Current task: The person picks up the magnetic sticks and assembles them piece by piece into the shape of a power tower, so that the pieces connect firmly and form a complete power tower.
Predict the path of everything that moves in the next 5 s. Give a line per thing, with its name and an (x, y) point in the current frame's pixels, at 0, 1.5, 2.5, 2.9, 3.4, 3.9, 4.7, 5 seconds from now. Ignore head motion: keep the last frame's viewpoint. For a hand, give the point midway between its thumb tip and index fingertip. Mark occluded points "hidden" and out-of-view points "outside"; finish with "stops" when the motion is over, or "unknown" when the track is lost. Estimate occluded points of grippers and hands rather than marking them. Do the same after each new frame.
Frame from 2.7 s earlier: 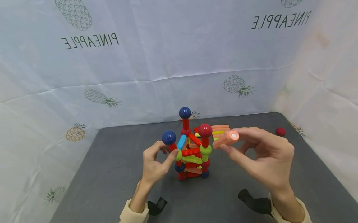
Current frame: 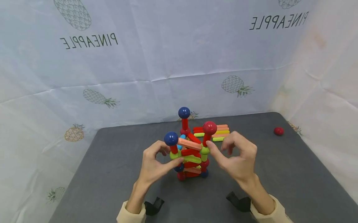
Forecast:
magnetic stick and ball tower: (190, 152) (180, 149) stops
long peach magnetic stick: (190, 144) (167, 128) (165, 125) stops
long lime green magnetic stick: (219, 139) (219, 139) (215, 131) (206, 127) (181, 139) (173, 136) (175, 136) (179, 136)
left hand: (177, 157) (175, 154) (168, 150) (167, 150) (168, 150) (168, 150) (169, 149) (170, 151)
right hand: (211, 146) (220, 128) (214, 134) (205, 133) (181, 144) (176, 142) (175, 144) (199, 143)

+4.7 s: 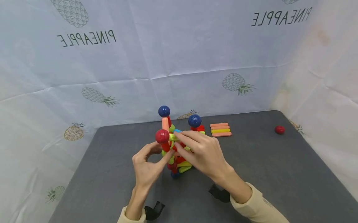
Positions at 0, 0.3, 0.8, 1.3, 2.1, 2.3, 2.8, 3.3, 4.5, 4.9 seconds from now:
magnetic stick and ball tower: (178, 147) (179, 146) (181, 147) (180, 147) (183, 152) stops
long peach magnetic stick: (165, 125) (165, 124) (171, 126) (179, 125) (184, 132) stops
long peach magnetic stick: (222, 134) (222, 134) (222, 134) (222, 134) (222, 134) (222, 134) (218, 136) (220, 140) (189, 151) (178, 149)
left hand: (169, 149) (170, 151) (170, 152) (165, 147) (178, 152) (178, 152) (175, 156) (174, 156) (168, 156) (168, 156)
right hand: (175, 143) (199, 143) (195, 148) (192, 159) (220, 131) (217, 130) (220, 138) (219, 140) (195, 153) (184, 156)

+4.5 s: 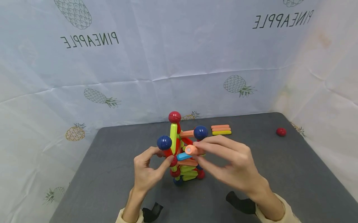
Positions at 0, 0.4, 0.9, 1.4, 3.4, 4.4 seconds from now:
long peach magnetic stick: (194, 151) (181, 150) (178, 146) (179, 146) (186, 148) (185, 148)
left hand: (169, 157) (169, 157) (169, 156) (170, 156) (181, 156) (170, 151)
right hand: (197, 154) (185, 157) (181, 153) (182, 154) (203, 144) (189, 132)

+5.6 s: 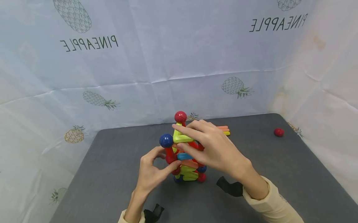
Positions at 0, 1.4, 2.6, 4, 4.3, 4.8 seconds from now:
magnetic stick and ball tower: (187, 154) (181, 158) (190, 158) (193, 162) (189, 158) (180, 153)
long peach magnetic stick: hidden (190, 147) (194, 152) (191, 162) (186, 156) (170, 146)
long lime green magnetic stick: (177, 133) (181, 134) (189, 137) hidden hidden (188, 141)
long peach magnetic stick: (185, 147) (171, 152) hidden hidden hidden (179, 132)
short lime green magnetic stick: (183, 138) (171, 142) (176, 138) (181, 141) (179, 134) (174, 125)
short red magnetic stick: hidden (199, 132) (214, 109) (195, 155) (188, 147) (168, 137)
left hand: (175, 156) (172, 154) (182, 156) (185, 160) (175, 156) (159, 143)
right hand: (177, 140) (197, 142) (212, 111) (191, 161) (189, 149) (202, 119)

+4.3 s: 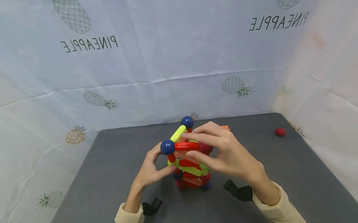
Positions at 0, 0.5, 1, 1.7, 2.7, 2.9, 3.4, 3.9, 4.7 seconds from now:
magnetic stick and ball tower: (189, 158) (179, 152) (178, 153) (181, 155) (182, 156) (182, 156) (182, 156) (181, 158) (188, 156)
long peach magnetic stick: (185, 155) (169, 146) (168, 146) hidden hidden hidden hidden (171, 154) (186, 155)
long lime green magnetic stick: hidden (188, 141) (187, 141) (188, 146) (189, 148) (189, 148) (188, 148) (191, 148) (191, 140)
short lime green magnetic stick: (178, 134) (173, 124) (173, 124) (178, 126) (179, 127) (179, 127) (180, 126) (176, 129) (176, 132)
short red magnetic stick: (186, 146) (168, 137) (167, 137) (168, 137) (169, 137) (169, 137) (170, 137) (170, 143) (184, 145)
short red magnetic stick: (199, 130) (199, 130) (196, 130) (201, 134) (191, 136) (190, 136) (187, 139) (187, 139) (193, 131)
left hand: (175, 156) (158, 143) (176, 151) (175, 152) (177, 153) (176, 153) (176, 153) (174, 158) (186, 153)
right hand: (187, 148) (202, 118) (197, 136) (198, 137) (192, 139) (191, 140) (187, 146) (203, 122) (221, 137)

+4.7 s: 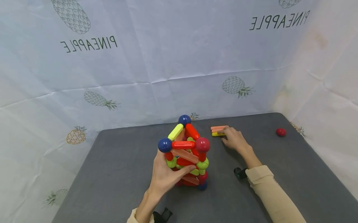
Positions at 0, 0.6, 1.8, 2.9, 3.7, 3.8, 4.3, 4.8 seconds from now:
magnetic stick and ball tower: (187, 156) (190, 155) (193, 151) stops
long peach magnetic stick: (185, 155) (189, 153) (192, 149) stops
long peach magnetic stick: (181, 135) (182, 134) (186, 130) stops
short red magnetic stick: (183, 145) (187, 143) (191, 138) stops
short red magnetic stick: (192, 132) (194, 129) (196, 125) stops
long yellow magnetic stick: (219, 134) (219, 137) (198, 115) stops
long peach magnetic stick: (218, 131) (218, 131) (218, 131) (218, 131) (219, 132) (219, 133) (219, 135) (200, 97)
left hand: (185, 153) (188, 152) (192, 149) stops
right hand: (222, 137) (221, 140) (200, 119) (216, 111) (219, 135) (219, 136) (214, 135) (201, 99)

